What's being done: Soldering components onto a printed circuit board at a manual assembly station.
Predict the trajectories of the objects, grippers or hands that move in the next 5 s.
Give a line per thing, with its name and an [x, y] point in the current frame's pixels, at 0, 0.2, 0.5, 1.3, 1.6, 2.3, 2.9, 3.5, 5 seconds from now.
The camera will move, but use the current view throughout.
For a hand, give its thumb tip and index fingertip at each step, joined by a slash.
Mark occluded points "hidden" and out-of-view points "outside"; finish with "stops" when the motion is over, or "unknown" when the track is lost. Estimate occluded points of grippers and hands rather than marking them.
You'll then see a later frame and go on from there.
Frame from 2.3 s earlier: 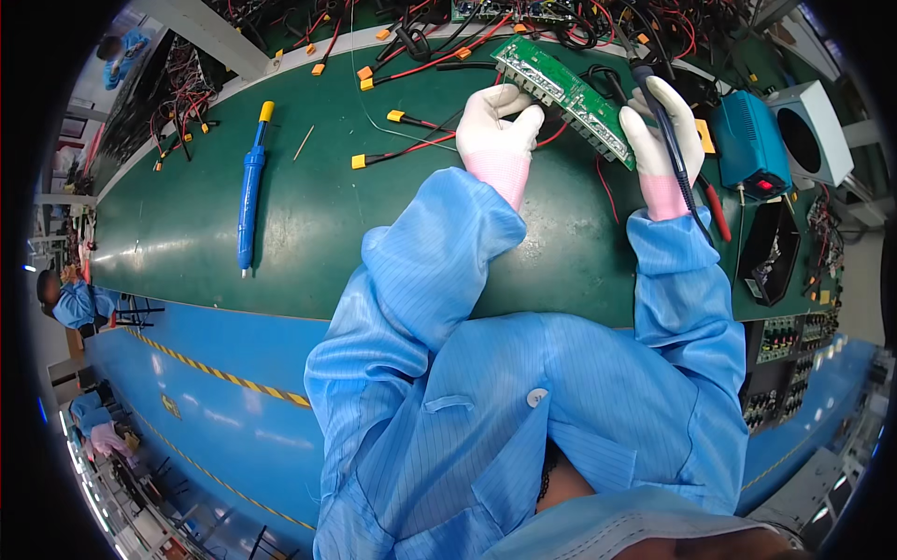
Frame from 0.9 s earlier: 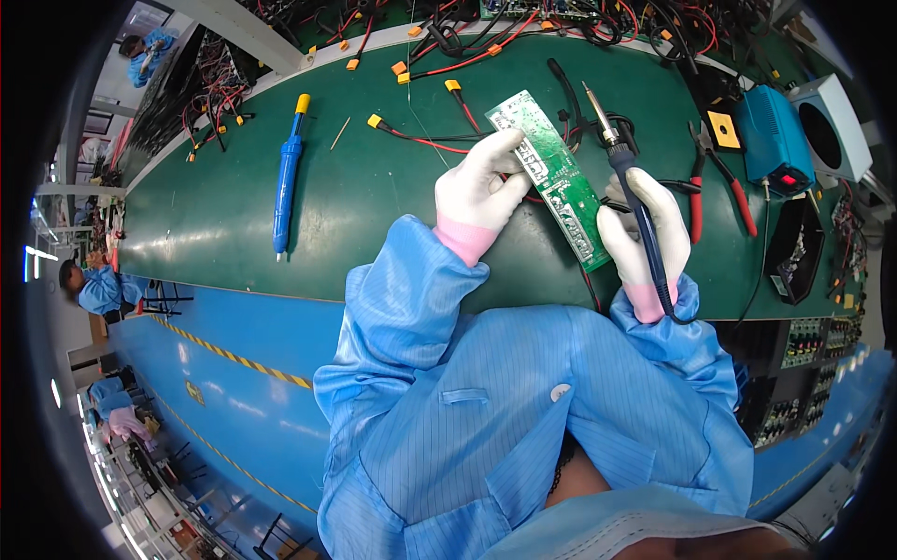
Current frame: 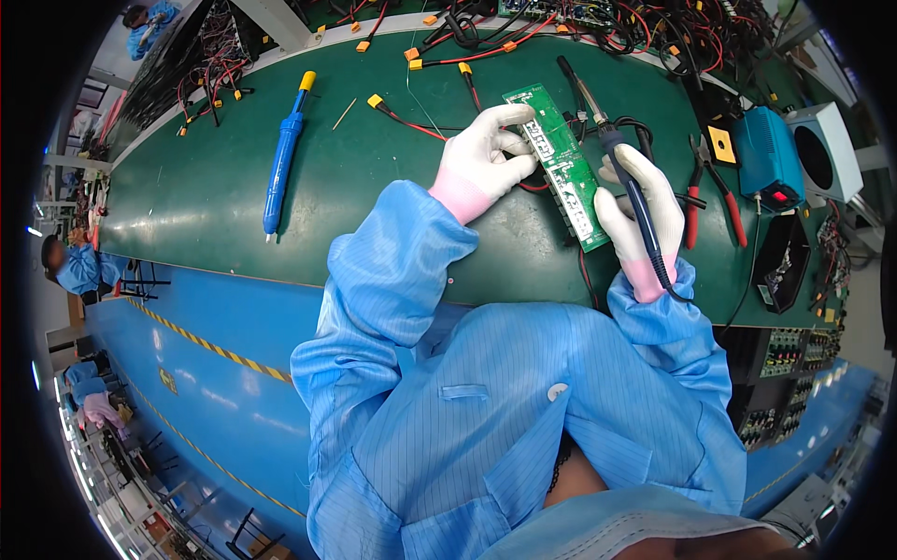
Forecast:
green circuit board with cables: [559, 165] [558, 165] [557, 168] [565, 169] [568, 170] [566, 169] [570, 169] [569, 167] [586, 171]
soldering iron: [614, 144] [614, 143] [615, 143] [639, 163] [625, 170] [619, 172] [620, 173] [620, 171] [628, 178]
thin silver solder wire: [426, 115] [426, 115] [403, 102] [423, 88] [424, 87] [422, 90] [425, 97] [429, 93] [438, 106]
left hand: [524, 166]/[525, 116] [514, 165]/[524, 126] [499, 143]/[508, 128] [499, 142]/[493, 149] [499, 140]/[494, 146] [503, 141]/[497, 146] [515, 143]/[505, 149] [522, 122]/[519, 126] [550, 115]/[540, 104]
right hand: [604, 204]/[619, 152] [603, 203]/[620, 149] [605, 205]/[620, 151] [643, 201]/[654, 161] [650, 177]/[640, 156] [644, 179]/[633, 159] [648, 186]/[634, 165] [650, 179]/[634, 157] [657, 194]/[644, 172]

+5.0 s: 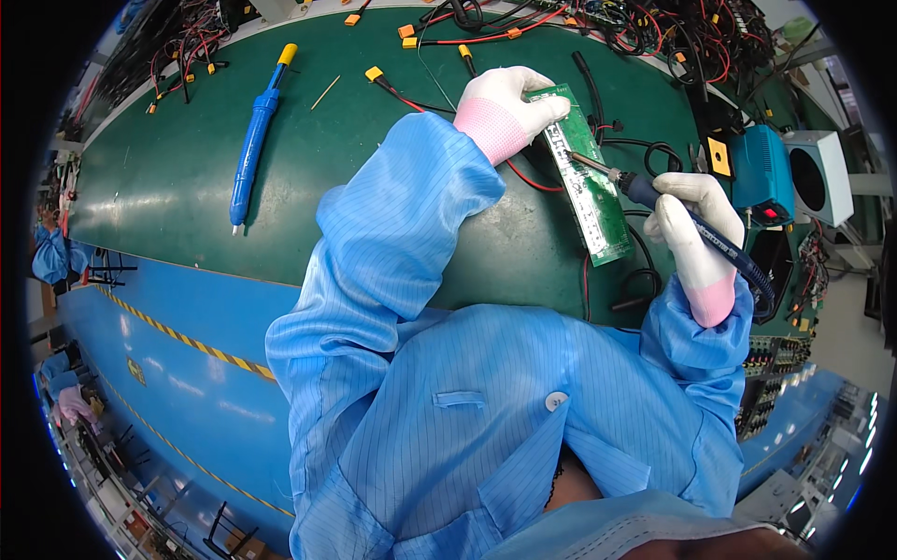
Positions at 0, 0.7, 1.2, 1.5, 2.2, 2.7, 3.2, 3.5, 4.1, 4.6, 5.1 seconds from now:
green circuit board with cables: [584, 172] [586, 173] [586, 174] [583, 174] [589, 168] [596, 171] [599, 171] [600, 167] [620, 131] [630, 115] [625, 134]
soldering iron: [639, 189] [633, 187] [671, 179] [671, 190] [665, 207] [683, 214] [694, 210] [699, 206] [714, 174] [720, 163] [691, 167]
thin silver solder wire: [440, 90] [440, 90] [440, 90] [440, 90] [440, 90] [440, 90] [440, 90] [440, 90] [507, 100] [593, 142] [593, 142]
left hand: [554, 110]/[541, 97] [554, 115]/[542, 105] [555, 116]/[542, 104] [552, 115]/[542, 106] [552, 128]/[541, 114] [555, 132]/[539, 118] [551, 128]/[534, 116] [551, 120]/[533, 112] [585, 187]/[582, 159] [638, 182]/[636, 162] [601, 194]/[599, 187]
right hand: [668, 209]/[656, 184] [659, 215]/[650, 188] [687, 214]/[679, 180] [623, 248]/[658, 204] [613, 251]/[645, 217] [627, 244]/[657, 221] [630, 239]/[671, 219] [632, 236]/[676, 214] [658, 201]/[694, 176] [666, 193]/[697, 167] [644, 211]/[678, 176]

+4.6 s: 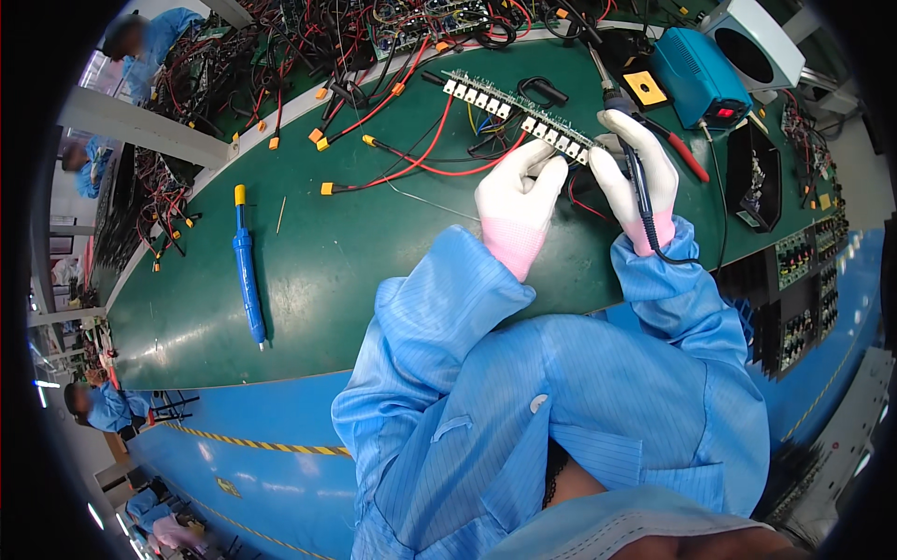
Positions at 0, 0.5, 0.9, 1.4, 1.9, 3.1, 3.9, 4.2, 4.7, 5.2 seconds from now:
green circuit board with cables: [519, 112] [525, 131] [526, 139] [520, 140] [516, 155] [498, 202] [499, 197] [500, 190] [496, 177] [495, 175]
soldering iron: [618, 106] [584, 132] [579, 139] [585, 139] [687, 77] [671, 62] stops
thin silver solder wire: [421, 199] [421, 199] [421, 199] [421, 199] [421, 199] [421, 199] [421, 199] [421, 199] [421, 199] [416, 227]
left hand: [557, 169]/[551, 148] [535, 195]/[534, 187] [540, 199]/[538, 192] [530, 185]/[526, 184] [531, 202]/[527, 206] [527, 262]/[530, 264] [517, 251]/[516, 256] [518, 250]/[515, 253] [514, 229]/[512, 225] [489, 244]/[497, 243]
right hand: [590, 163]/[605, 122] [573, 194]/[579, 147] [570, 207]/[569, 161] [574, 204]/[579, 158] [700, 83]/[683, 72] [560, 256]/[538, 200] [545, 257]/[542, 190] [549, 250]/[545, 183] [534, 233]/[542, 168] [539, 225]/[533, 162]

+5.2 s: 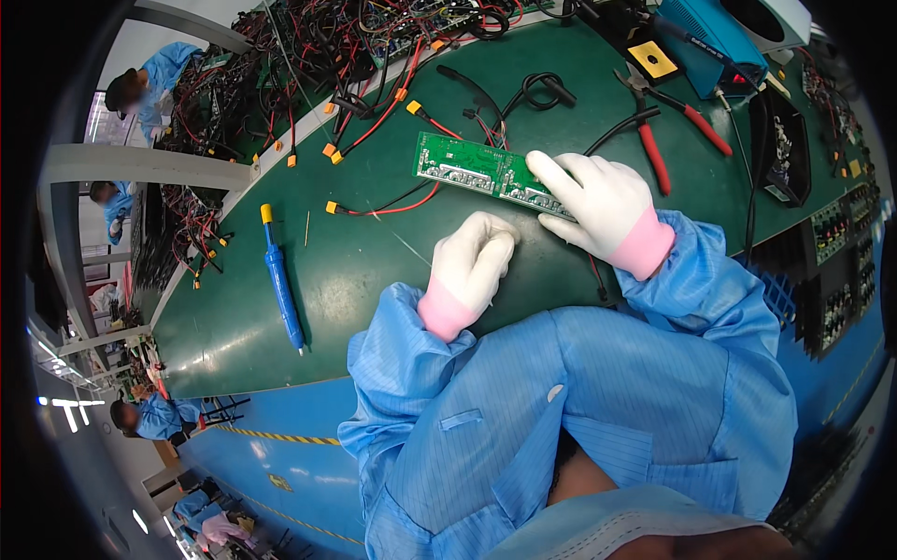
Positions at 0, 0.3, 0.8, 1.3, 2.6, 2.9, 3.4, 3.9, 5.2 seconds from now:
green circuit board with cables: [499, 172] [502, 168] [498, 169] [498, 169] [498, 169] [498, 169] [498, 169] [498, 169] [527, 136]
soldering iron: [669, 28] [669, 28] [669, 28] [667, 27] [636, 188] [631, 197] [629, 203] [643, 194] [658, 152]
thin silver solder wire: [406, 244] [426, 251] [406, 209] [400, 250] [391, 239] [395, 237] [388, 229] [404, 219] [429, 202]
left hand: [502, 241]/[512, 238] [516, 237]/[528, 240] [550, 256]/[554, 253] [514, 219]/[519, 219] [528, 204]/[525, 211] [528, 205]/[527, 213] [537, 205]/[532, 220] [529, 221]/[534, 223] [560, 179]/[550, 165]
right hand: [553, 216]/[537, 153] [559, 219]/[549, 149] [570, 248]/[571, 235] [700, 29]/[686, 29] [688, 171]/[664, 158] [687, 179]/[663, 165] [685, 186]/[660, 172] [696, 175]/[672, 164] [710, 131]/[681, 124]

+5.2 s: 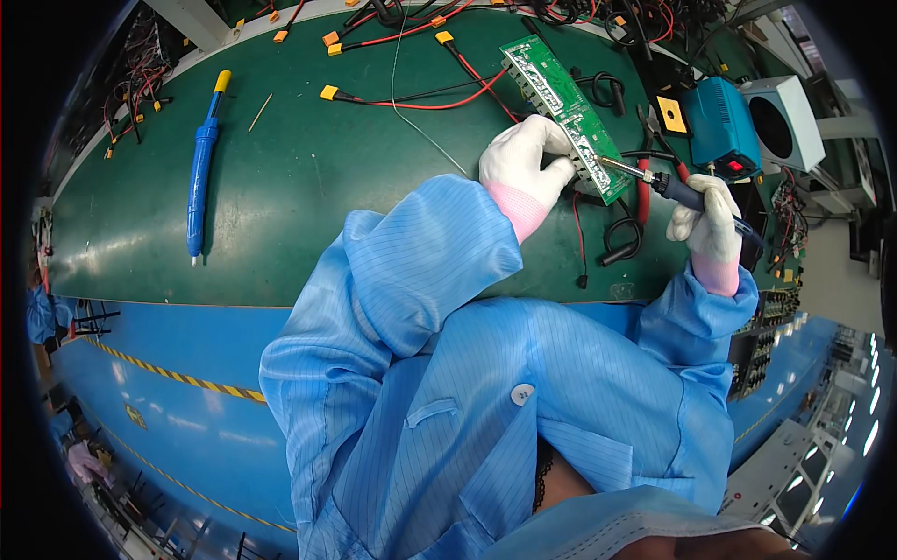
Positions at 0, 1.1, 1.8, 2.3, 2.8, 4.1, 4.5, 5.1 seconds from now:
soldering iron: [670, 186] [673, 185] [673, 184] [673, 187] [679, 191] [640, 152] [632, 165] [633, 155]
left hand: [562, 169]/[560, 152] [562, 159]/[560, 142] [565, 156]/[560, 143] [564, 156]/[559, 142] [562, 157]/[560, 142] [547, 165]/[538, 152] [543, 167]/[534, 155] [536, 182]/[531, 184]
right hand: [710, 191]/[687, 175] [715, 188]/[688, 174] [714, 193]/[691, 175] [716, 197]/[693, 178] [720, 205]/[700, 183] [580, 208]/[631, 172] [571, 216]/[620, 184] [585, 211]/[626, 174]

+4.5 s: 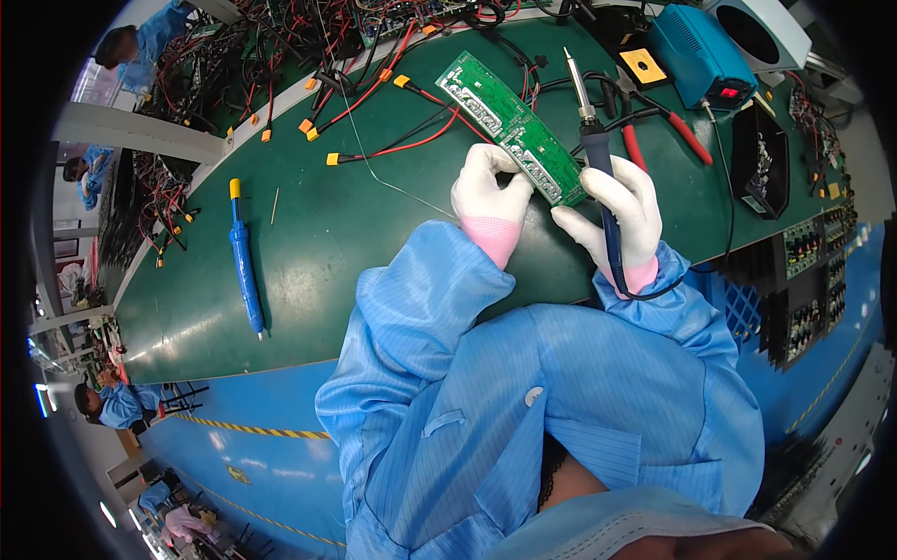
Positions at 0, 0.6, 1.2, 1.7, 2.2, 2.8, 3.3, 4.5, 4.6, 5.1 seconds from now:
green circuit board with cables: [513, 127] [504, 139] [499, 141] [494, 142] [509, 134] [510, 114] [508, 105] [503, 117] [490, 137] [490, 137]
soldering iron: [596, 144] [599, 132] [604, 126] [607, 121] [610, 152] [627, 153] [607, 127] [623, 142] [627, 114] [682, 63]
thin silver solder wire: [406, 193] [403, 181] [398, 178] [400, 180] [362, 200] [322, 223] [289, 233] hidden hidden [324, 183]
left hand: [526, 173]/[512, 165] [521, 191]/[514, 196] [519, 188]/[509, 193] [519, 195]/[510, 200] [513, 221]/[503, 196] [448, 214]/[442, 213] [400, 192]/[400, 185] [432, 179]/[413, 142] [423, 219]/[383, 167] [415, 229]/[382, 183]
right hand: [557, 215]/[584, 172] [574, 204]/[595, 155] unknown

